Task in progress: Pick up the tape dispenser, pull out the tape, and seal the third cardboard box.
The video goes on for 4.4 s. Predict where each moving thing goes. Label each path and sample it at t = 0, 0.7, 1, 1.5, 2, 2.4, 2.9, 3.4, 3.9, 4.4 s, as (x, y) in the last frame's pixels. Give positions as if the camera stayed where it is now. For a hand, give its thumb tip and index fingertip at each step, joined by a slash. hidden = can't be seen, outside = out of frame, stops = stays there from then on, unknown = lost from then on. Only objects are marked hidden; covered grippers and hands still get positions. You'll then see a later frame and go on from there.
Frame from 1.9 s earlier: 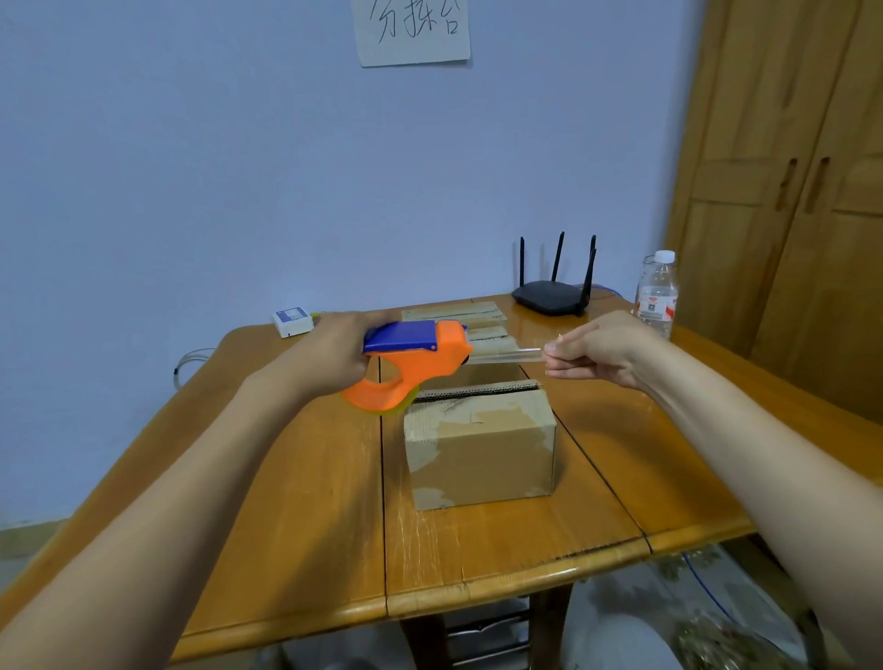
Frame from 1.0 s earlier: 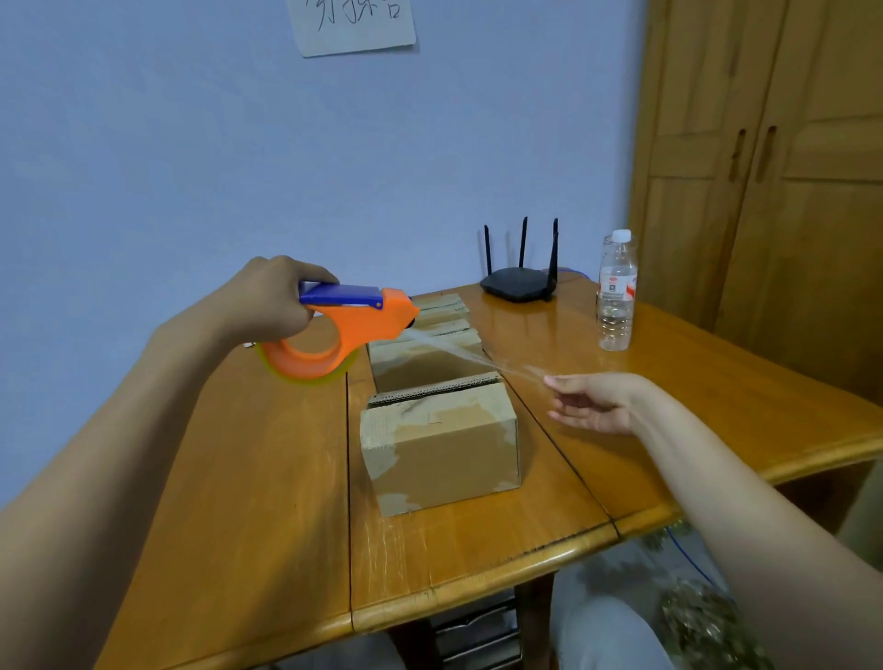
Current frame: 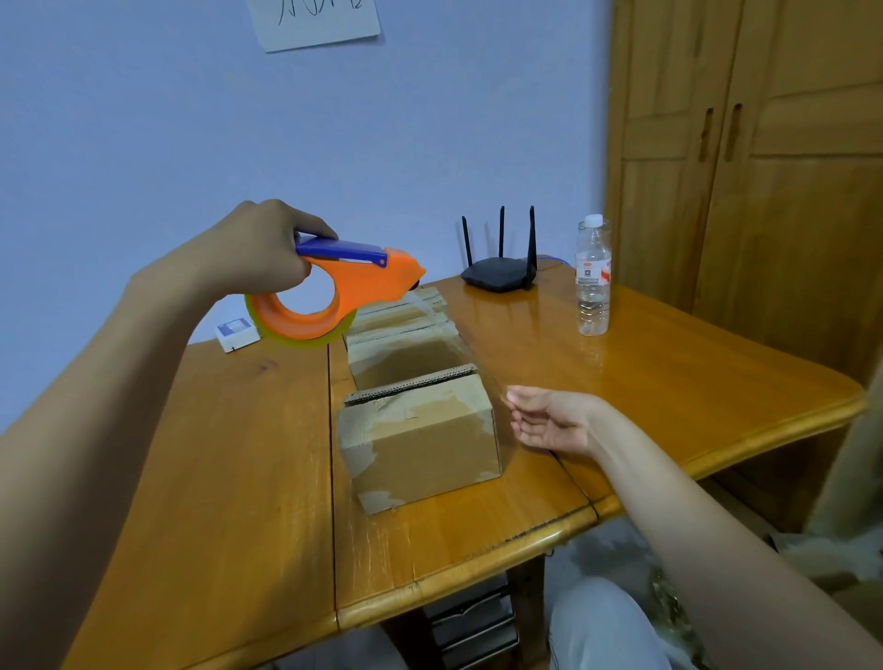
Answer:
orange and blue tape dispenser: (333, 286) (366, 275) (359, 281) (366, 277) (359, 283) (309, 350) (316, 401) (318, 422) stops
left hand: (297, 259)/(333, 234) (335, 238)/(364, 224) (326, 248)/(357, 232) (335, 245)/(361, 229) (328, 249)/(355, 233) (266, 326)/(309, 299) (270, 391)/(310, 355) (286, 417)/(309, 375) stops
right hand: (505, 405)/(502, 393) (490, 418)/(496, 419) (486, 417)/(490, 422) (502, 359)/(494, 355) (439, 422)/(487, 363) (440, 424)/(473, 369) (440, 427)/(484, 350) (439, 418)/(476, 352) (383, 428)/(405, 378) (386, 442)/(398, 379)

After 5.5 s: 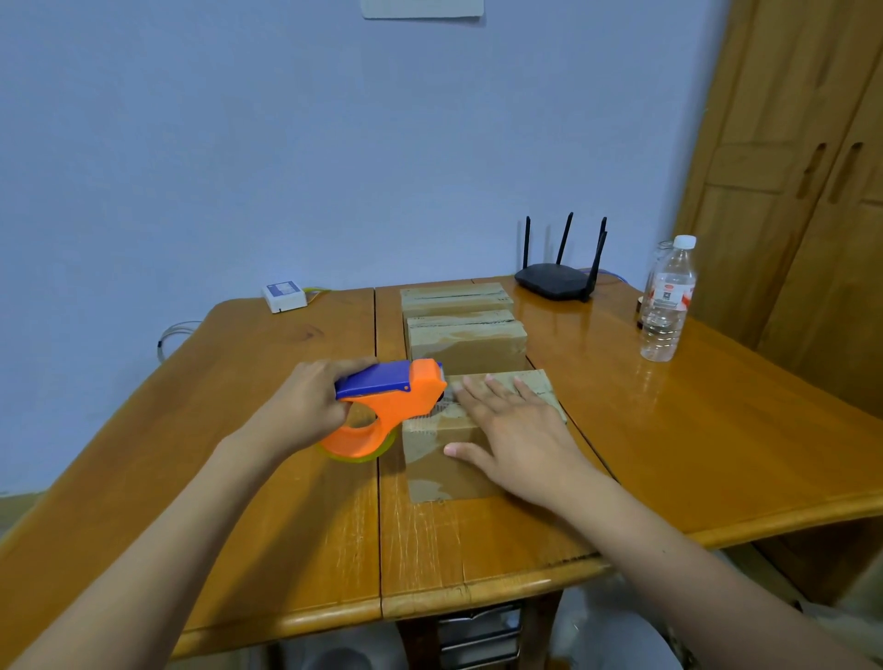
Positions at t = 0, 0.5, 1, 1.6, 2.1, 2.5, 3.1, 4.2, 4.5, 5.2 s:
orange and blue tape dispenser: (382, 405) (334, 407) (344, 424) (339, 426) (300, 441) (302, 447) (303, 445) (339, 464) (303, 450) (396, 410)
left hand: (355, 392)/(376, 352) (291, 405)/(331, 383) (307, 432)/(329, 409) (307, 438)/(326, 410) (263, 444)/(287, 420) (272, 447)/(287, 431) (268, 443)/(287, 429) (319, 445)/(353, 425) (274, 419)/(303, 420) (388, 438)/(402, 418)
right hand: (444, 439)/(456, 376) (440, 439)/(449, 369) (410, 440)/(419, 379) (405, 440)/(409, 378) (407, 442)/(403, 376) (407, 440)/(392, 376) (413, 461)/(393, 398) (408, 459)/(395, 412) (408, 458)/(388, 388) (537, 381)/(551, 411)

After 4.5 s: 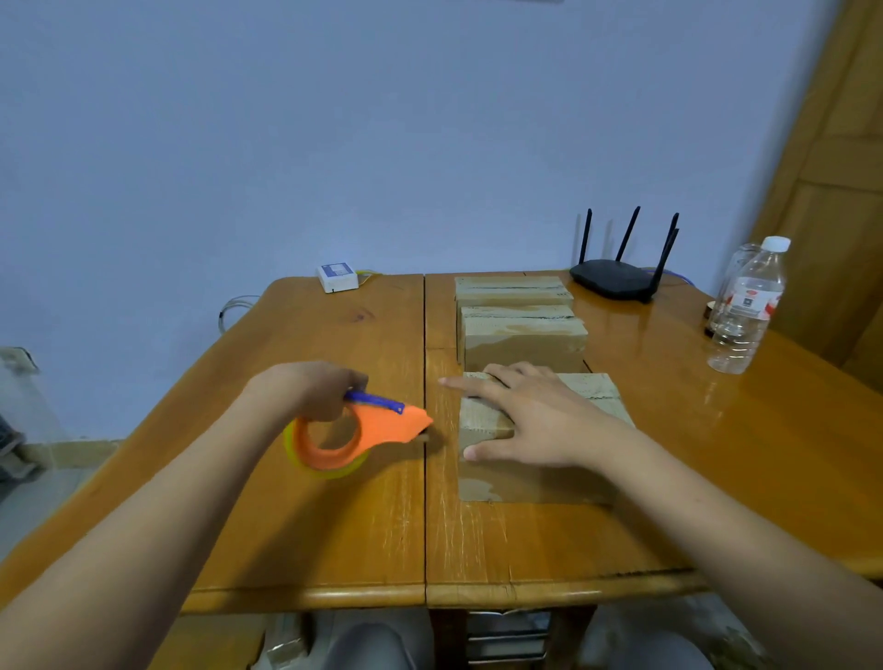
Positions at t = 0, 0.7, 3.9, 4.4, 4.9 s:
orange and blue tape dispenser: (353, 430) (450, 399) hidden hidden (342, 422)
left hand: (328, 397)/(355, 400) (441, 426)/(455, 408) unknown
right hand: (461, 449)/(444, 377) (599, 383)/(610, 415) (500, 344)/(505, 355) (546, 317)/(548, 322) (568, 313)/(574, 318)

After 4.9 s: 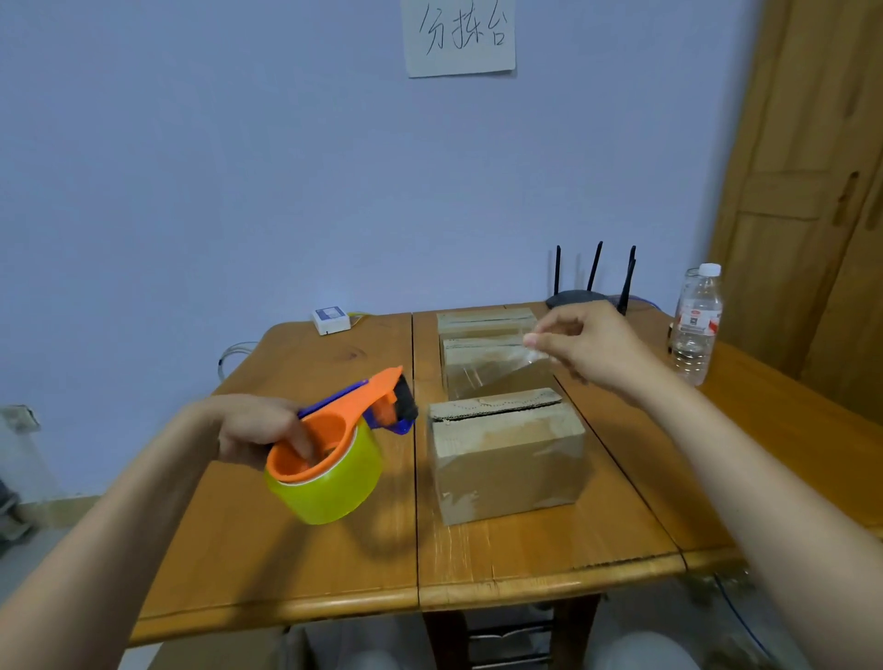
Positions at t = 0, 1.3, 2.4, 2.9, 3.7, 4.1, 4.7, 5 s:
orange and blue tape dispenser: (339, 443) (322, 417) (407, 375) (425, 374) (478, 357) (509, 343) (500, 344) (496, 347)
left hand: (301, 469)/(316, 457) (294, 419)/(315, 407) (364, 356)/(406, 342) (392, 346)/(428, 332) (470, 320)/(481, 319) (507, 304)/(513, 298) (495, 309)/(500, 307) (491, 315)/(497, 310)
right hand: (522, 337)/(528, 341) (528, 364)/(505, 375) (577, 365)/(572, 370) (587, 382)/(586, 384) (590, 417)/(588, 415) (579, 430)/(580, 430) (563, 435)/(569, 443) (569, 438)/(578, 443)

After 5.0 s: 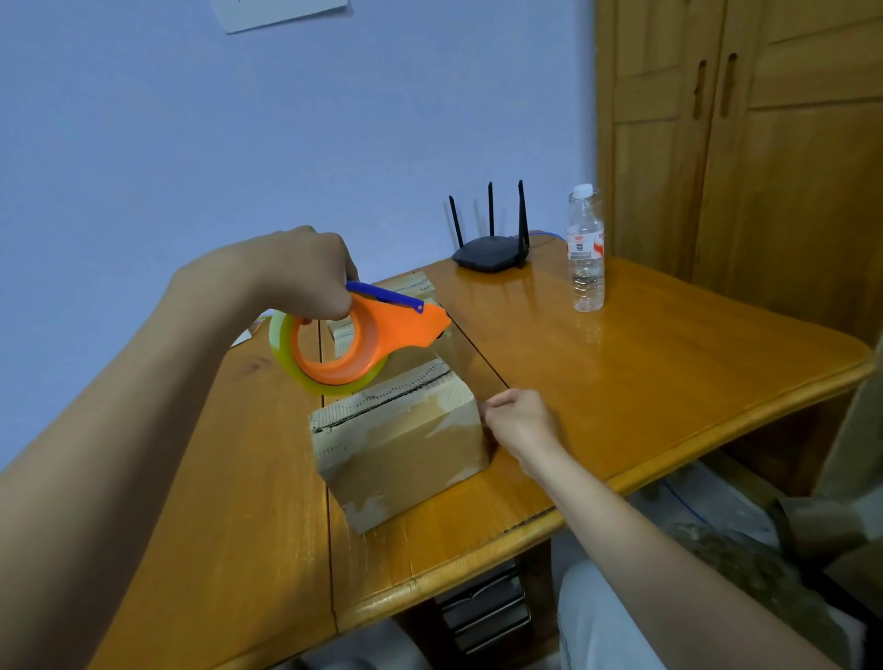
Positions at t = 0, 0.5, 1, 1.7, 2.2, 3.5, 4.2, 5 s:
orange and blue tape dispenser: (359, 334) (359, 333) (347, 352) (335, 394) (340, 398) (344, 398) (299, 411) (303, 421)
left hand: (340, 301)/(352, 293) (336, 296)/(350, 292) (323, 315)/(349, 299) (290, 372)/(341, 341) (304, 376)/(346, 346) (304, 377)/(346, 358) (248, 385)/(304, 356) (255, 398)/(309, 367)
right hand: (474, 402)/(485, 405) (425, 376)/(457, 345) (405, 425)/(464, 350) (411, 430)/(449, 349) (409, 435)/(424, 371) (408, 440)/(413, 377) (411, 438)/(418, 375) (386, 450)/(393, 385)

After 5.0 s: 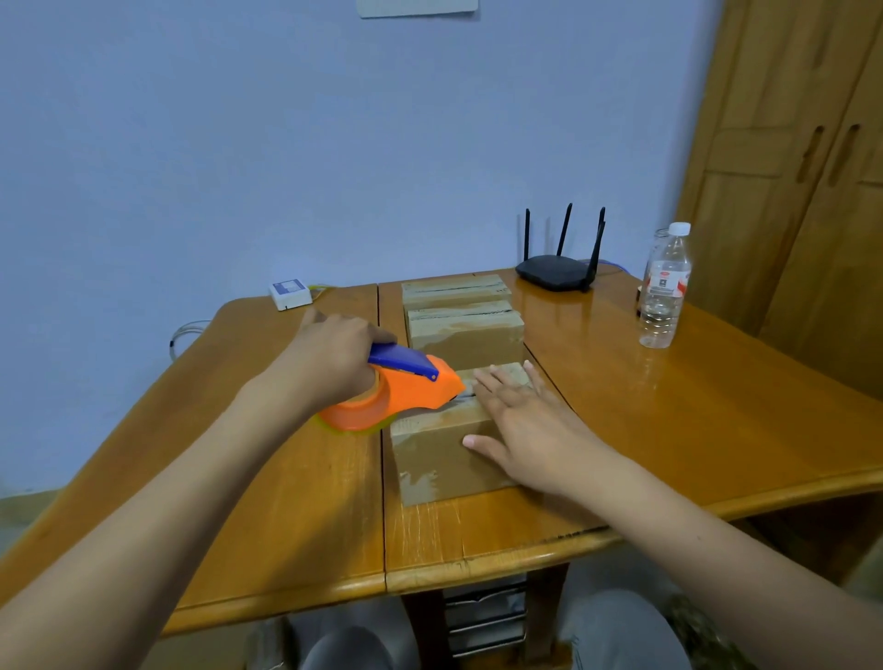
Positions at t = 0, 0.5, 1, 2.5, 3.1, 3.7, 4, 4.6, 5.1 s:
orange and blue tape dispenser: (388, 387) (389, 387) (396, 387) (338, 428) (342, 435) (329, 449) (324, 445) (305, 450) (313, 463)
left hand: (354, 355)/(400, 338) (355, 355)/(400, 340) (361, 354)/(400, 345) (287, 410)/(332, 379) (295, 430)/(331, 398) (296, 460)/(316, 419) (293, 448)/(313, 414) (262, 455)/(292, 419) (273, 456)/(304, 434)
right hand: (463, 432)/(474, 373) (457, 432)/(466, 369) (453, 436)/(461, 374) (410, 435)/(420, 384) (388, 444)/(402, 384) (392, 445)/(402, 384) (394, 444)/(404, 383) (395, 443)/(403, 383) (384, 448)/(391, 379)

